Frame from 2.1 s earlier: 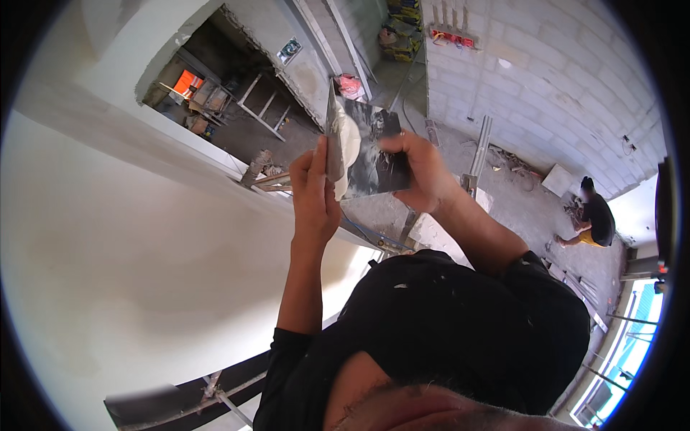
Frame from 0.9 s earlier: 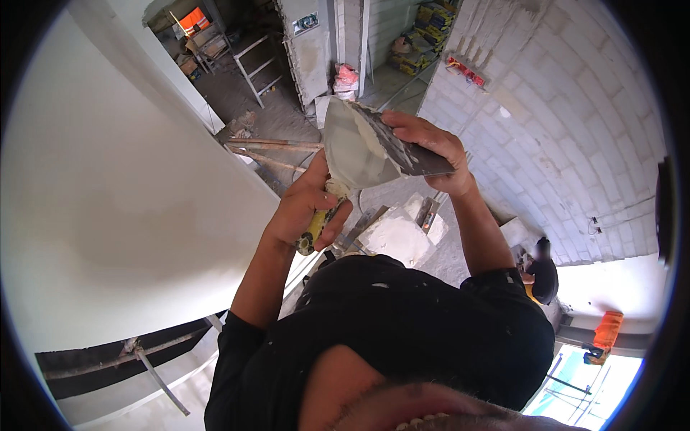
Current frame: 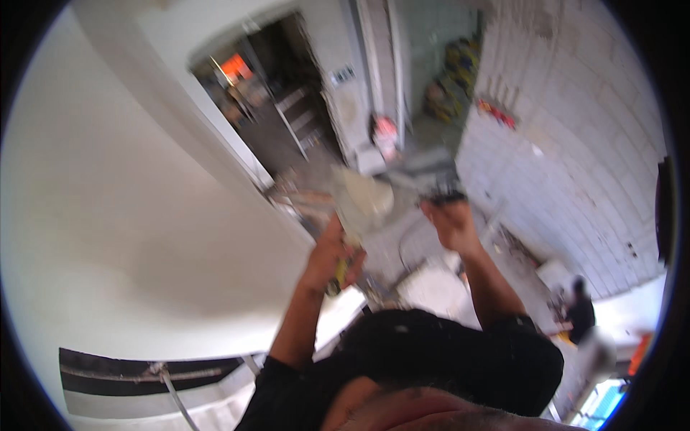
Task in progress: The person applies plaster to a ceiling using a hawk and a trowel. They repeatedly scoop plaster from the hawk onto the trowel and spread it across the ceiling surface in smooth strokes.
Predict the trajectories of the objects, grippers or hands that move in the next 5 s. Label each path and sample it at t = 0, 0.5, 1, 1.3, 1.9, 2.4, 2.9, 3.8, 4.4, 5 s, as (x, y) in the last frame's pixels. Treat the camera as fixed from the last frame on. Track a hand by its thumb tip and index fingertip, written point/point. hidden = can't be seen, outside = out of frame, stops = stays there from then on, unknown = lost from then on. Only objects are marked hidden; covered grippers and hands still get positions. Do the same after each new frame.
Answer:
yellow-handled putty knife: (356, 213) (356, 219) (360, 216) (338, 214) (332, 208) (338, 206) (348, 208) (370, 209) (345, 181) (312, 170)
dark rectangular metal scraper: (428, 183) (402, 189) (383, 173) (340, 22) outside hidden hidden hidden (525, 51) (373, 208)
left hand: (353, 251)/(353, 204) (342, 250)/(348, 205) (346, 248)/(351, 203) (336, 244)/(333, 213) (339, 235)/(332, 210) (344, 236)/(338, 206) (351, 239)/(347, 209) (367, 239)/(368, 207) (345, 219)/(341, 177) (348, 207)/(333, 186)
right hand: (424, 211)/(422, 213) (427, 198)/(413, 181) (389, 193)/(386, 190) (362, 26)/(356, 25) outside unknown

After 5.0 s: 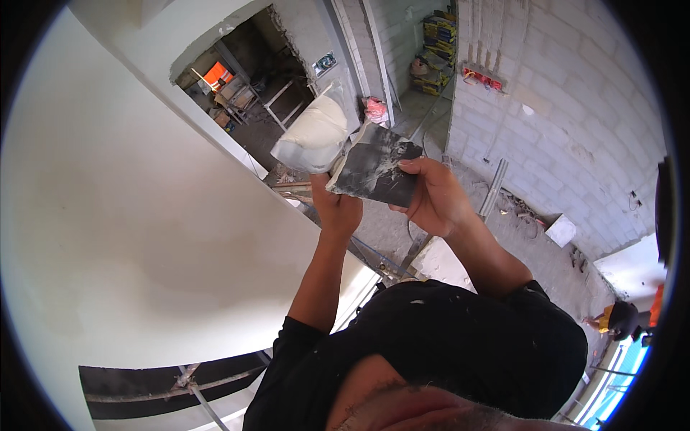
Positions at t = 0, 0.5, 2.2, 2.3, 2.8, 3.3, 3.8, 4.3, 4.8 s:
yellow-handled putty knife: (316, 142) (357, 161) (364, 205) (359, 206) (366, 196) (378, 190) (373, 191) (372, 192) (378, 193)
dark rectangular metal scraper: (376, 165) (395, 171) (422, 152) (430, 131) outside outside outside outside hidden
left hand: (354, 171)/(337, 154) (346, 194)/(353, 162) (343, 252)/(353, 181) (345, 250)/(348, 183) (362, 224)/(364, 191) (374, 216)/(377, 188) stops
right hand: (409, 160)/(388, 160) (411, 159)/(390, 156) (428, 175)/(405, 157) (446, 150)/(437, 134) outside unknown

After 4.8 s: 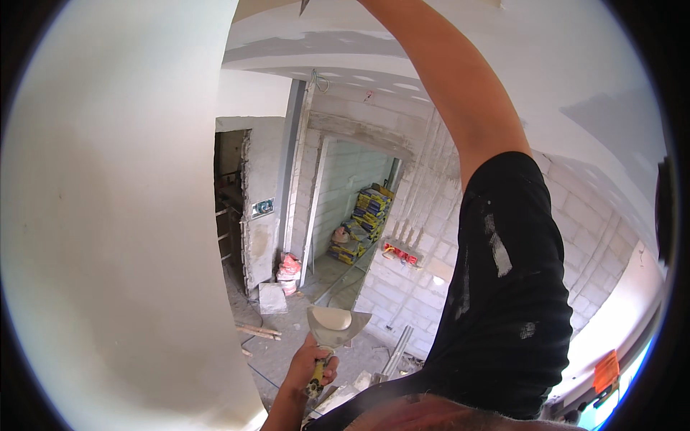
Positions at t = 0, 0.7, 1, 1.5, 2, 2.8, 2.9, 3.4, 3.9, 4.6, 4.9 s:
yellow-handled putty knife: (332, 333) (338, 333) (335, 330) (343, 316) (318, 292) (288, 301) (291, 300) (299, 303) (310, 305) (316, 299) (312, 279)
dark rectangular metal scraper: (304, 6) outside (387, 74) (362, 289) (329, 258) (282, 26) (284, 25) (322, 18) (398, 12) (429, 107) (381, 222)
left hand: (323, 353)/(329, 328) (326, 353)/(336, 328) (328, 350)/(334, 326) (329, 344)/(343, 318) (316, 316)/(310, 285) (298, 326)/(282, 299) (300, 327)/(286, 300) (305, 330)/(294, 301) (316, 332)/(306, 303) (322, 321)/(310, 294) (325, 304)/(300, 273)
right hand: outside outside (429, 92)/(395, 73) (370, 306)/(367, 296) (340, 267)/(335, 262) (293, 29)/(286, 28) (295, 27)/(288, 25) (338, 25)/(331, 24) (414, 33)/(406, 26) (446, 123)/(435, 104) (401, 225)/(388, 214)

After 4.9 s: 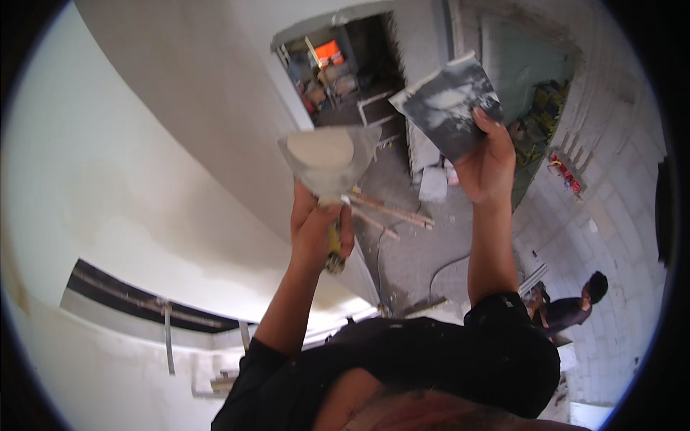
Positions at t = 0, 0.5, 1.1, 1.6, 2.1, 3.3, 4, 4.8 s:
yellow-handled putty knife: (329, 172) (350, 178) (360, 217) (361, 209) (368, 211) (319, 172) (344, 178) (324, 191)
dark rectangular metal scraper: (448, 106) (381, 186) (430, 143) (409, 196) (407, 182) (375, 184) (378, 132) hidden
left hand: (332, 205)/(321, 164) (348, 209)/(348, 171) (344, 235)/(357, 205) (346, 231)/(359, 189) (347, 243)/(358, 191) (346, 188)/(323, 173) (349, 205)/(337, 171) (341, 218)/(325, 189)
right hand: (481, 114)/(463, 94) (399, 173)/(388, 172) (447, 158)/(441, 140) (421, 209)/(395, 186) (427, 194)/(409, 183) (395, 181)/(389, 162) (385, 146)/(382, 136) unknown

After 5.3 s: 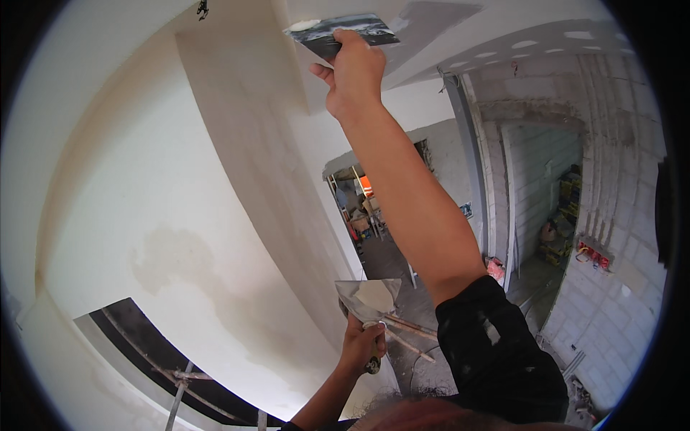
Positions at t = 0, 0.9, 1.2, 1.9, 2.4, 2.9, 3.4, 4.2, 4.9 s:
yellow-handled putty knife: (368, 305) (368, 306) (364, 303) (365, 297) (357, 296) (363, 297) (369, 299) (386, 303) (362, 279)
dark rectangular metal scraper: (340, 34) outside outside (397, 23) (368, 31) outside (406, 108) (436, 251) (442, 275)
left hand: (381, 326)/(372, 305) (372, 330)/(373, 303) (365, 331)/(368, 294) (361, 327)/(368, 284) (355, 325)/(359, 287) (360, 326)/(364, 287) (364, 328)/(372, 288) (364, 322)/(390, 291) (359, 304)/(368, 277)
right hand: (338, 37)/(338, 41) outside outside (413, 24)/(397, 22) (375, 31)/(366, 28) outside outside (435, 272)/(428, 256) (457, 280)/(450, 278)

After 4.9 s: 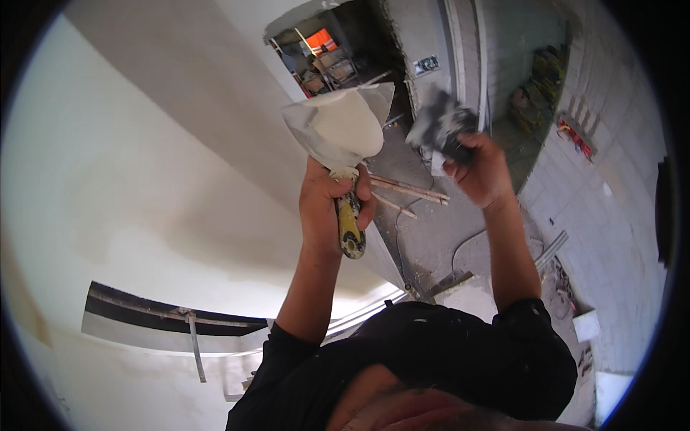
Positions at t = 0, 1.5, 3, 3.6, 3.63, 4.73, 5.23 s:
yellow-handled putty knife: (341, 140) (380, 167) (389, 163) (362, 175) (362, 172) (340, 203) (346, 205)
dark rectangular metal scraper: (444, 127) (496, 103) (466, 174) (423, 185) (420, 183) hidden hidden
left hand: (344, 178)/(348, 135) (376, 191)/(380, 169) (376, 181)/(381, 164) (390, 201)/(376, 178) (391, 205)/(382, 183) (357, 232)/(340, 204) (362, 236)/(346, 204)
right hand: (466, 136)/(456, 132) (506, 122)/(501, 116) (485, 194)/(470, 175) (451, 199)/(436, 182) (449, 198)/(434, 180) unknown

